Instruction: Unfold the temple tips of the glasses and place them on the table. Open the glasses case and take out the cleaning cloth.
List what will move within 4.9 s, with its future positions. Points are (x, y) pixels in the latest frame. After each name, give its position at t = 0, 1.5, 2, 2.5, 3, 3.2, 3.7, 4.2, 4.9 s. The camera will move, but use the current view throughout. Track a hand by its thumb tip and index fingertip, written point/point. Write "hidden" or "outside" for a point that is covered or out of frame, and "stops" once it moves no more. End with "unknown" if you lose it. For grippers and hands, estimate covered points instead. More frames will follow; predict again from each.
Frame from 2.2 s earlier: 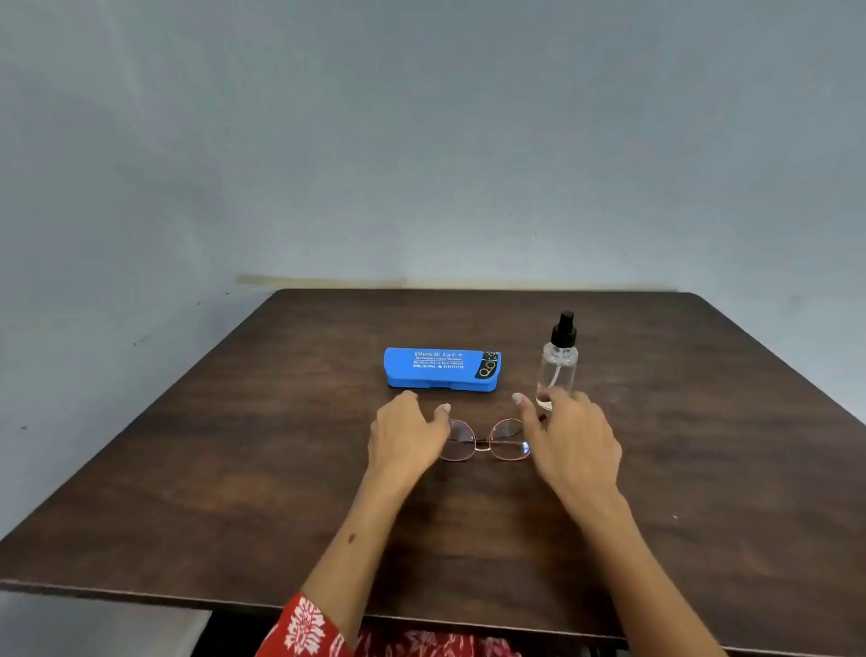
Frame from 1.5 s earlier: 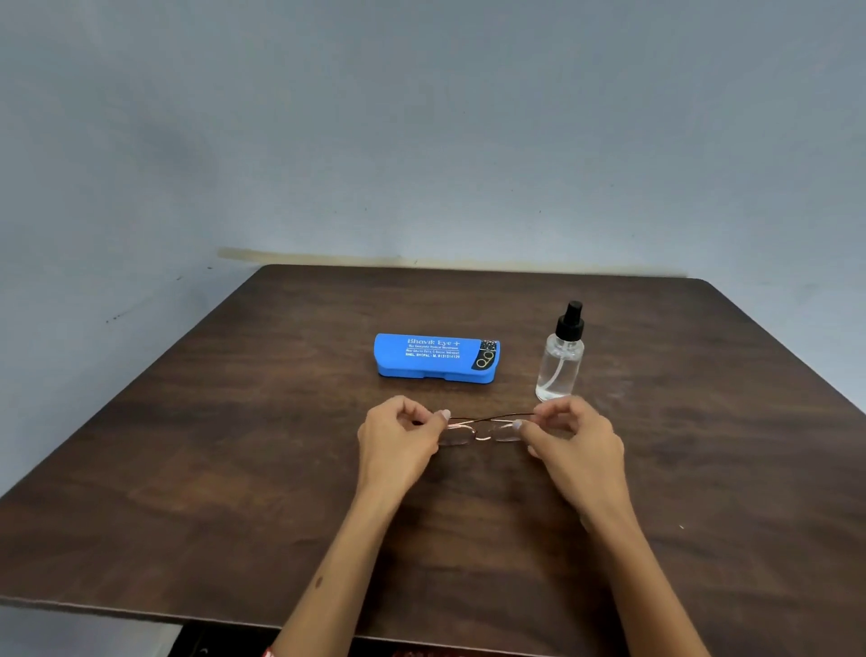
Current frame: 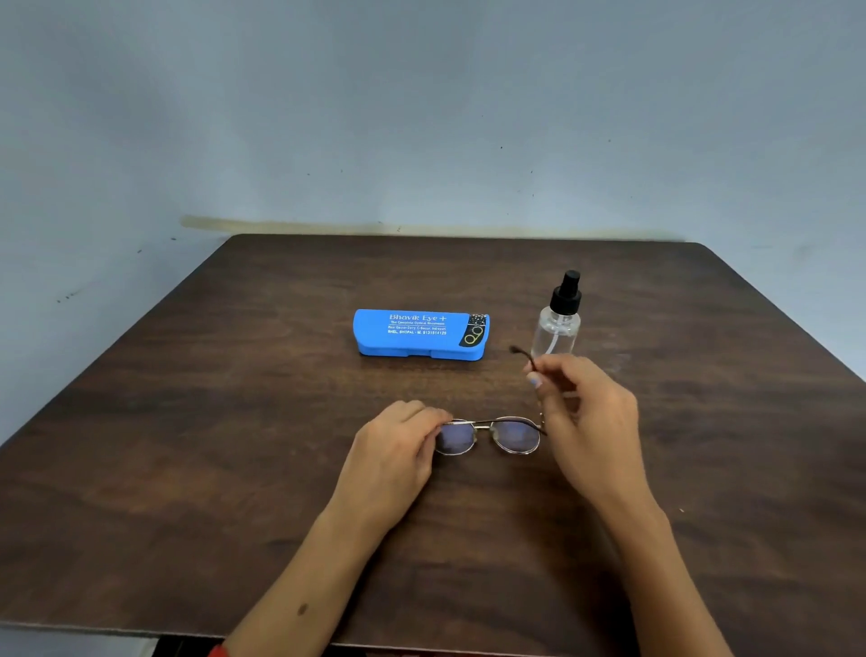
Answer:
metal-framed glasses: (484, 428) (514, 426) stops
blue glasses case: (421, 333) (421, 333) (421, 333) (422, 334) (376, 343) (376, 344) (380, 343) (376, 335) (371, 334)
left hand: (433, 432)/(448, 418) (455, 414)/(458, 405) (375, 354)/(350, 311) (375, 368)/(336, 303) (345, 366)/(322, 314) (345, 368)/(322, 314) (348, 376)/(331, 312) (349, 371)/(314, 303) (346, 363)/(306, 299)
right hand: (539, 377)/(528, 367) (596, 375)/(600, 361) (438, 315)/(410, 266) (394, 344)/(421, 300) (358, 349)/(368, 321) (352, 360)/(366, 325) (370, 322)/(365, 311) (370, 301)/(365, 289) (410, 343)/(410, 332)

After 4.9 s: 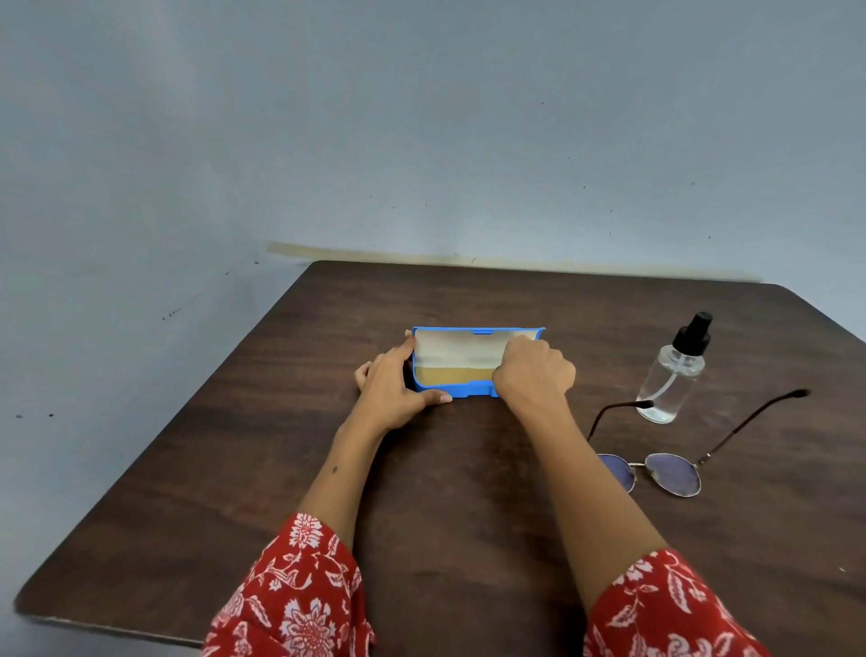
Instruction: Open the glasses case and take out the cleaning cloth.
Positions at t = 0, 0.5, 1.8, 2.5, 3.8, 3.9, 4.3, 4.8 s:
yellow cleaning cloth: (460, 375) (458, 375) (685, 495) outside (645, 588) (645, 588) (633, 580) (628, 579)
left hand: (451, 390)/(409, 326) (448, 387)/(406, 324) (606, 467)/(604, 461) (656, 564)/(660, 535) (607, 547)/(608, 516) (605, 550)/(606, 520) (610, 565)/(590, 515) (588, 557)/(613, 550)
right hand: (515, 374)/(512, 362) (511, 373)/(512, 359) (616, 329)/(631, 301) (713, 526)/(668, 552) (630, 535)/(615, 519) (630, 534)/(614, 513) (632, 584)/(620, 516) (623, 559)/(619, 565)

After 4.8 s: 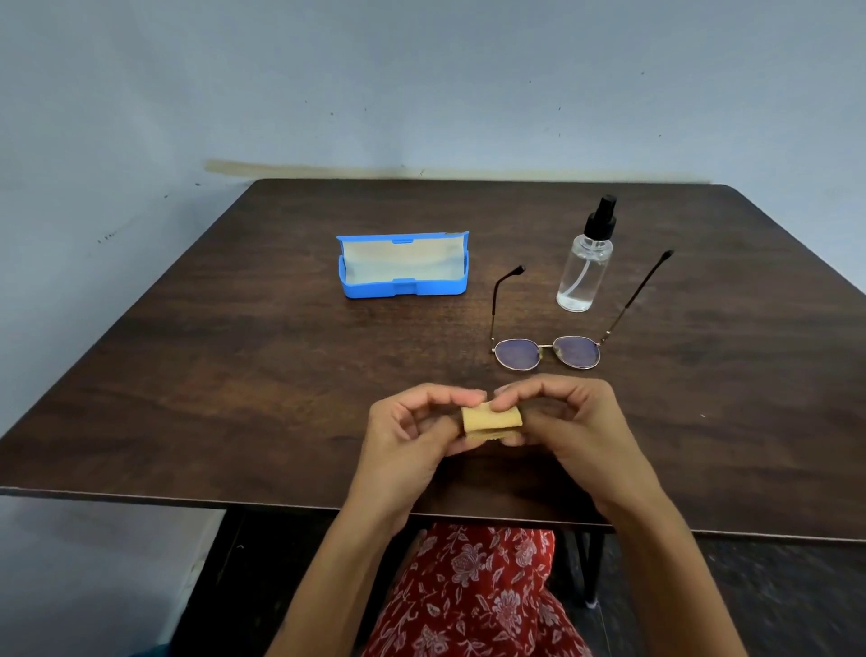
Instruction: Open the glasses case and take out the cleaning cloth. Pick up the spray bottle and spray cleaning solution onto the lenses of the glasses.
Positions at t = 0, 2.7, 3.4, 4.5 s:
metal-framed glasses: (545, 348) (545, 348) (548, 346) (535, 287)
clear spray bottle with black nozzle: (587, 257) (706, 347) (622, 346) (545, 323)
left hand: (473, 413)/(488, 402) (723, 374)/(699, 346) (498, 345)/(499, 335) (481, 291)/(482, 281)
right hand: (506, 415)/(491, 413) (650, 371)/(683, 341) (613, 317)/(567, 290) (533, 352)/(512, 249)

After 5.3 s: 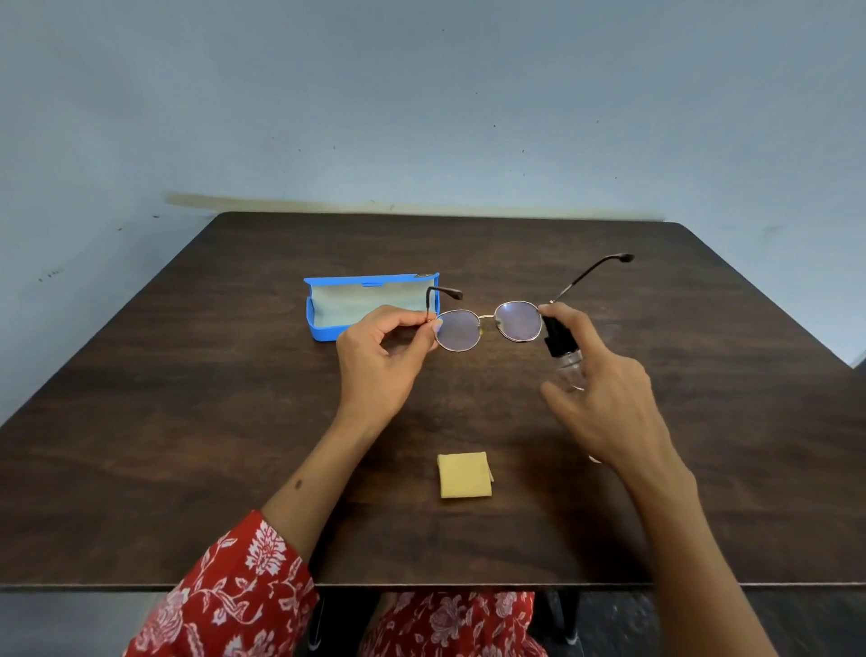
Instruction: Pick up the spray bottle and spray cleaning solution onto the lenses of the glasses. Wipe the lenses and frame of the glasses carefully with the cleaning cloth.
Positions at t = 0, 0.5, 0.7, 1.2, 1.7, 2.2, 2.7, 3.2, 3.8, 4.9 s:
metal-framed glasses: (487, 320) (469, 312) (467, 315) (467, 319) (471, 328) (481, 346) (476, 344) stops
yellow cleaning cloth: (464, 474) (464, 474) (464, 474) (464, 474) (464, 474) (499, 366) (458, 373) (445, 370) (449, 362) (438, 372)
clear spray bottle with black nozzle: (572, 373) (606, 305) (595, 293) (580, 303) stops
left hand: (435, 327)/(433, 316) (420, 319)/(420, 304) (419, 322)/(420, 308) (420, 324)/(423, 314) (428, 331)/(428, 322) (440, 346)/(439, 338) (435, 357)/(438, 343) (432, 359)/(433, 346) (434, 349)/(433, 345) (430, 350)/(430, 342)
right hand: (557, 384)/(538, 304) (574, 298)/(599, 286) (565, 283)/(594, 272) (544, 318)/(603, 279) (445, 489)/(461, 431) (486, 368)/(488, 357) (461, 393)/(457, 381) (455, 395)/(438, 364) (454, 405)/(444, 365) (454, 394)/(439, 369)

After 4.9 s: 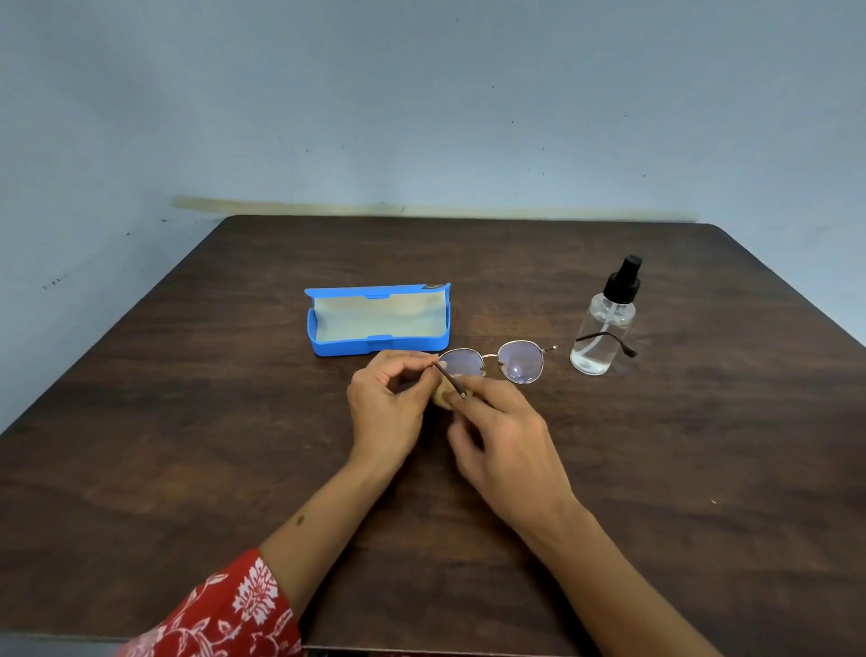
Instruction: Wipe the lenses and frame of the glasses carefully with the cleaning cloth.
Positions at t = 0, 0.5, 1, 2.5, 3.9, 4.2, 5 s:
yellow cleaning cloth: (447, 393) (536, 382) (545, 365) (462, 346) (463, 340) (469, 340) (455, 351)
left hand: (438, 367)/(438, 359) (429, 361)/(427, 349) (437, 366)/(438, 357) (434, 358)/(434, 340) stops
right hand: (464, 418)/(448, 389) (542, 388)/(530, 375) (561, 381)/(548, 353) (482, 387)/(469, 354) (483, 387)/(471, 349) (487, 390)/(478, 348) (469, 388)/(461, 353)

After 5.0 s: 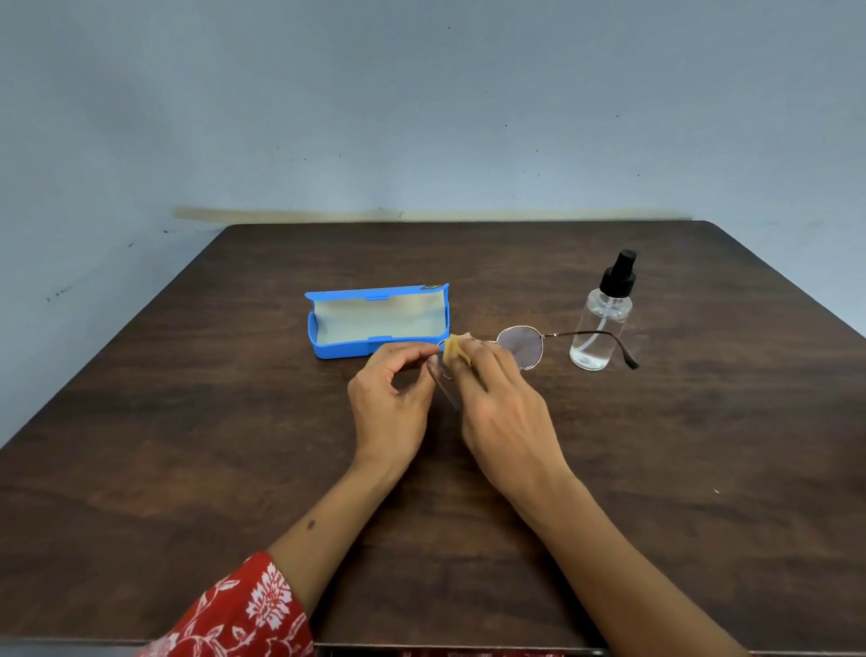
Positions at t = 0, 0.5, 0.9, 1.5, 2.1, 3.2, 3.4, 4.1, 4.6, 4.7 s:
yellow cleaning cloth: (455, 351) (460, 359) (465, 352) (450, 357) (461, 340) (453, 347) (469, 343) (468, 339) (459, 352) (471, 338)
right hand: (469, 388)/(460, 353) (481, 392)/(467, 362) (491, 389)/(474, 354) (470, 393)/(456, 363) (474, 386)/(469, 345) (466, 390)/(458, 356) (485, 384)/(477, 350) (482, 386)/(477, 342) (479, 382)/(463, 354) (486, 382)/(478, 346)

